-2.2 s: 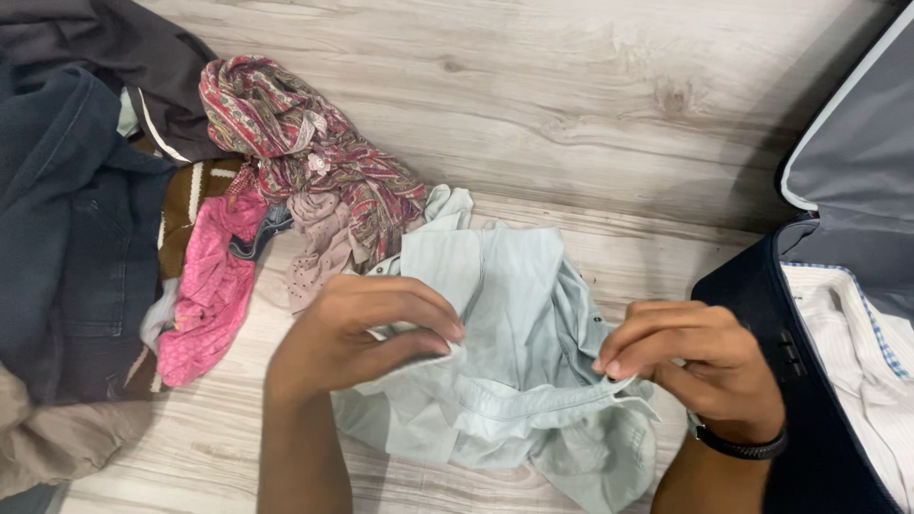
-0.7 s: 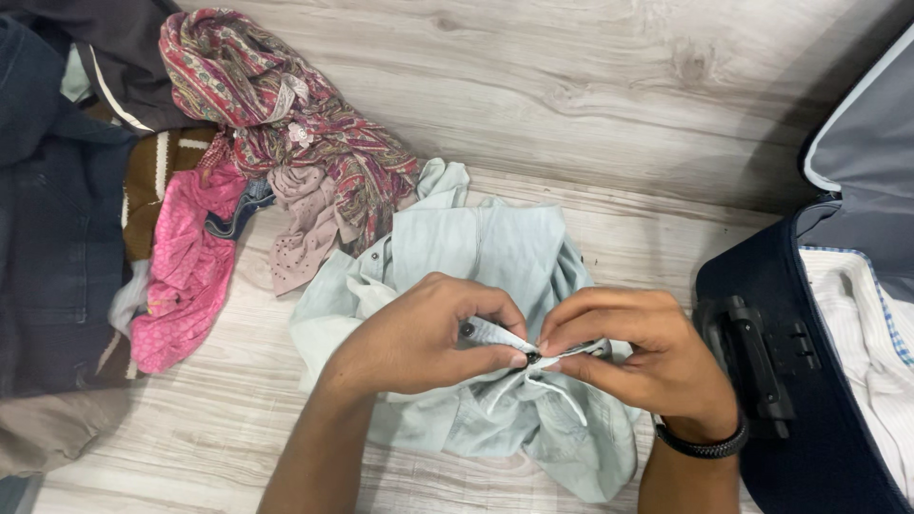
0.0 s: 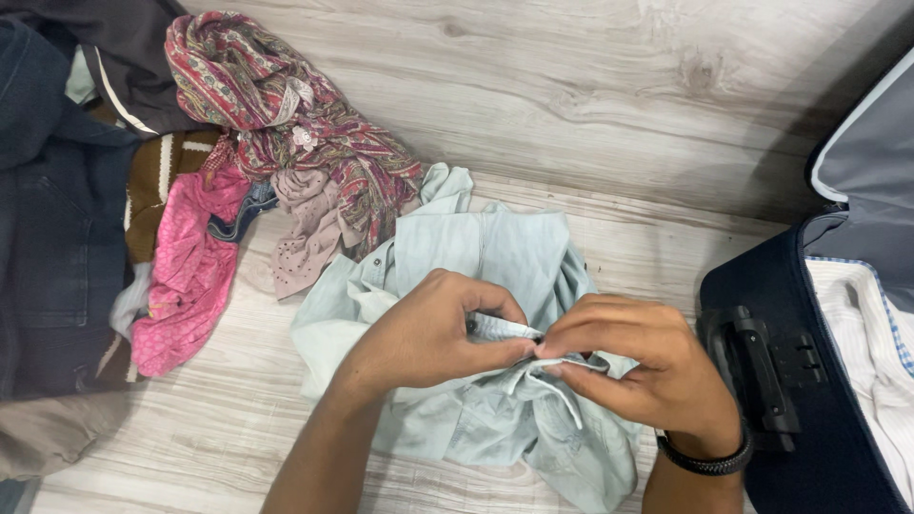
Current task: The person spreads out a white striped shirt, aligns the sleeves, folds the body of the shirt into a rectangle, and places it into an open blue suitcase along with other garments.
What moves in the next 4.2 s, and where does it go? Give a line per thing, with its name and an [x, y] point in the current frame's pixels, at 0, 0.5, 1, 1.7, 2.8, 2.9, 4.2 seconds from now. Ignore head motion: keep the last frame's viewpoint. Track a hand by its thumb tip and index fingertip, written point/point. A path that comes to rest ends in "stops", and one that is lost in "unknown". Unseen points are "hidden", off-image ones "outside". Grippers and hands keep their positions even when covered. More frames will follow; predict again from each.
left hand: [527, 352]/[521, 335] [531, 352]/[533, 339] [535, 352]/[533, 340] [537, 358]/[525, 326] [530, 343]/[517, 318] [522, 340]/[505, 312] [502, 333]/[491, 326]
right hand: [549, 371]/[544, 352] [552, 365]/[551, 343] [551, 359]/[554, 343] [548, 354]/[548, 336] [562, 338]/[555, 316] [576, 327]/[570, 302] [608, 393]/[605, 372]

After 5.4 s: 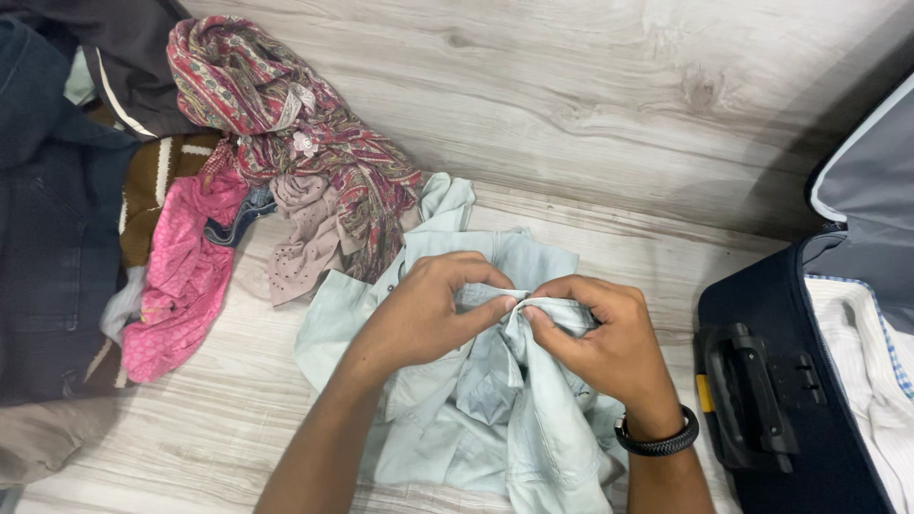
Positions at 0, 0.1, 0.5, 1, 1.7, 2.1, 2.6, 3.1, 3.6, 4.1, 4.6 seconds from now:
light blue denim shirt: [483, 360] [483, 360] [480, 358] [480, 358] [496, 353] [600, 209] [532, 336] [515, 307] stops
left hand: [512, 305]/[508, 293] [510, 301]/[505, 291] [513, 304]/[505, 281] [512, 309]/[510, 279] [478, 271]/[467, 259] [556, 109]/[506, 69] [492, 305]/[489, 291] [493, 284]/[493, 279] [493, 297]/[499, 288] [491, 292]/[495, 284] [489, 294]/[495, 277]
right hand: [529, 315]/[533, 298] [529, 310]/[533, 294] [523, 298]/[528, 285] [517, 300]/[522, 296] [546, 281]/[557, 281] [803, 150]/[845, 143] [598, 332]/[585, 317] [525, 285]/[514, 282] [510, 287]/[504, 279] [503, 293]/[504, 287] [504, 297]/[509, 292]

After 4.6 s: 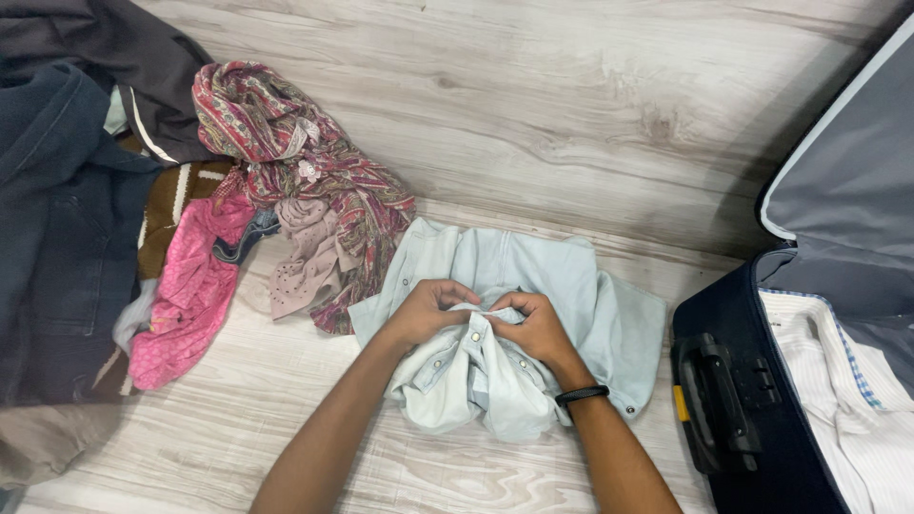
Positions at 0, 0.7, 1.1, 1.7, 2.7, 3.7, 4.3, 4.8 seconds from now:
light blue denim shirt: [496, 331] [496, 333] [494, 333] [492, 335] [511, 362] [474, 355] stops
left hand: [472, 319]/[477, 303] [472, 317]/[477, 295] [472, 322]/[473, 298] [469, 318]/[471, 298] [436, 347]/[420, 330] [466, 312]/[468, 311] stops
right hand: [486, 321]/[490, 317] [483, 316]/[488, 307] [479, 321]/[483, 313] [485, 317]/[491, 311] [648, 380]/[664, 357] [480, 319]/[473, 312] [469, 321]/[469, 314] [471, 320]/[473, 316]

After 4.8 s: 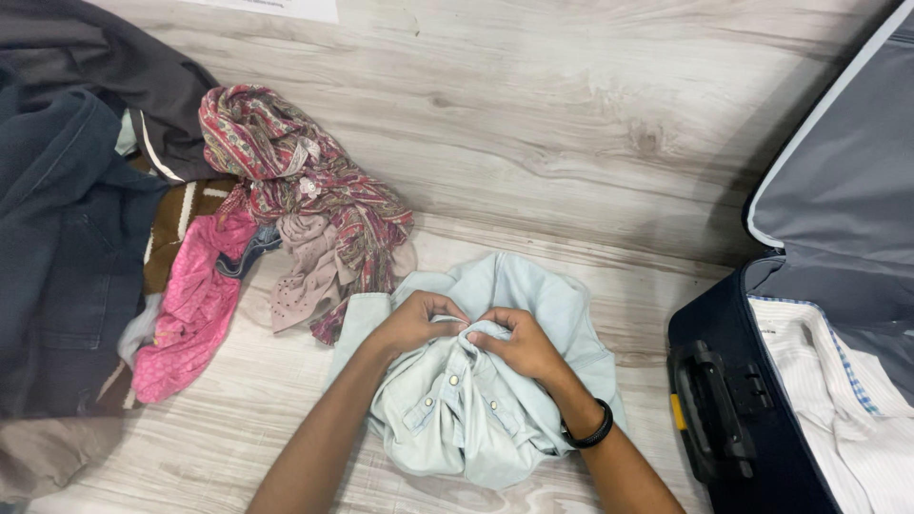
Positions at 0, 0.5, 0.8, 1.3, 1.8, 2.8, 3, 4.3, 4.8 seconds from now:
left hand: [461, 330]/[464, 326] [460, 339]/[465, 329] [462, 339]/[466, 319] [461, 349]/[461, 323] [440, 316]/[442, 313] [467, 309]/[470, 304] [472, 319]/[477, 309] [468, 322]/[470, 309] [465, 326]/[469, 312]
right hand: [470, 339]/[472, 334] [470, 338]/[474, 334] [471, 340]/[479, 337] [465, 344]/[476, 337] [502, 335]/[512, 333] [524, 344]/[521, 330] [491, 353]/[487, 344] [480, 325]/[481, 322] [477, 327]/[478, 321]

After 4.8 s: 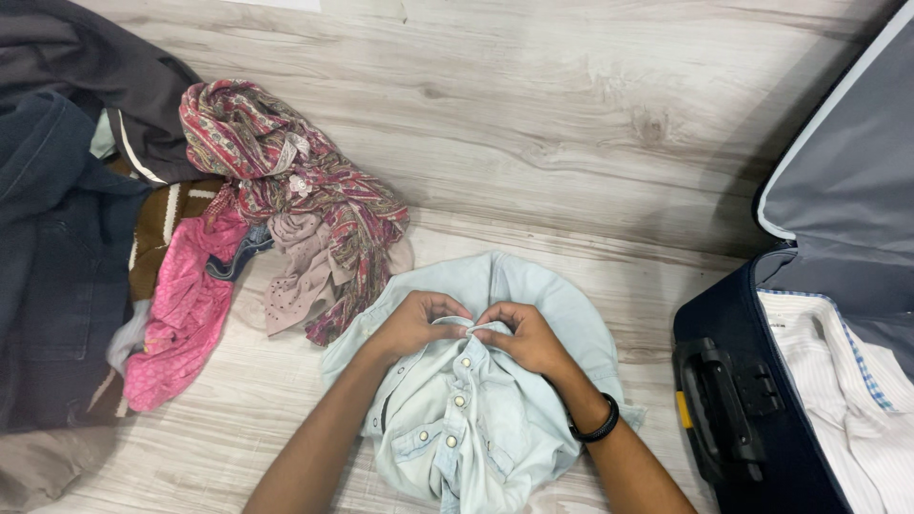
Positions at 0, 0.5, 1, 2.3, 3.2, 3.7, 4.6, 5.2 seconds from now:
left hand: [463, 334]/[467, 320] [460, 336]/[465, 322] [459, 337]/[468, 321] [425, 278]/[431, 262] [424, 306]/[426, 303] [462, 324]/[463, 320] [468, 328]/[472, 328] [462, 325]/[468, 327]
right hand: [475, 336]/[476, 329] [471, 337]/[472, 333] [469, 338]/[477, 333] [581, 364]/[602, 348] [570, 372]/[576, 358] [516, 352]/[521, 345] [477, 337]/[479, 325] [514, 307]/[511, 304]

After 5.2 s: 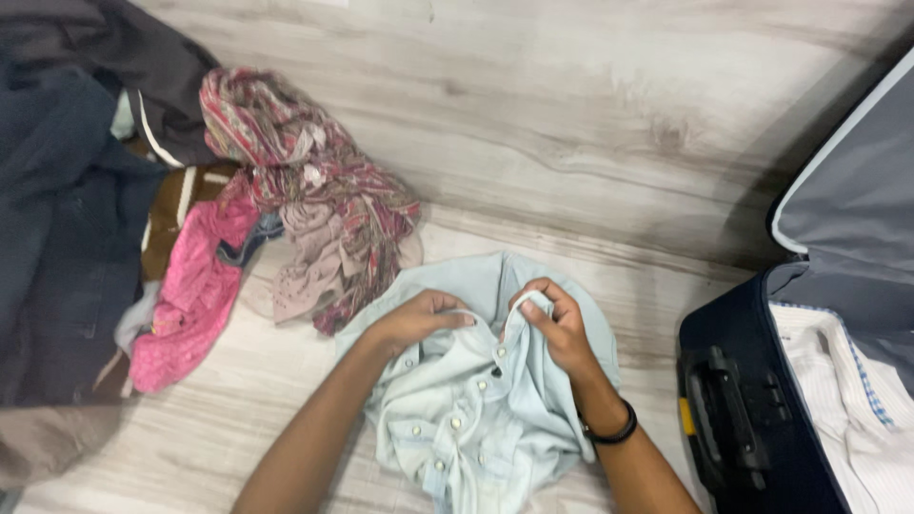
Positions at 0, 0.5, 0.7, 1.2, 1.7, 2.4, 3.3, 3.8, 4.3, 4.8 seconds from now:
left hand: [469, 321]/[474, 323] [465, 322]/[467, 324] [463, 326]/[465, 326] [463, 322]/[467, 323] [465, 325]/[468, 324] [469, 334]/[471, 325] [473, 331]/[475, 326] [461, 312]/[462, 305] [420, 275]/[427, 265] [391, 249]/[398, 237]
right hand: [523, 306]/[520, 303] [513, 305]/[510, 302] [489, 332]/[487, 325] [484, 321]/[482, 318] [477, 329]/[477, 323] [475, 328]/[475, 311] [480, 327]/[482, 315] [501, 320]/[513, 318] [554, 330]/[562, 323] [583, 345]/[600, 331]

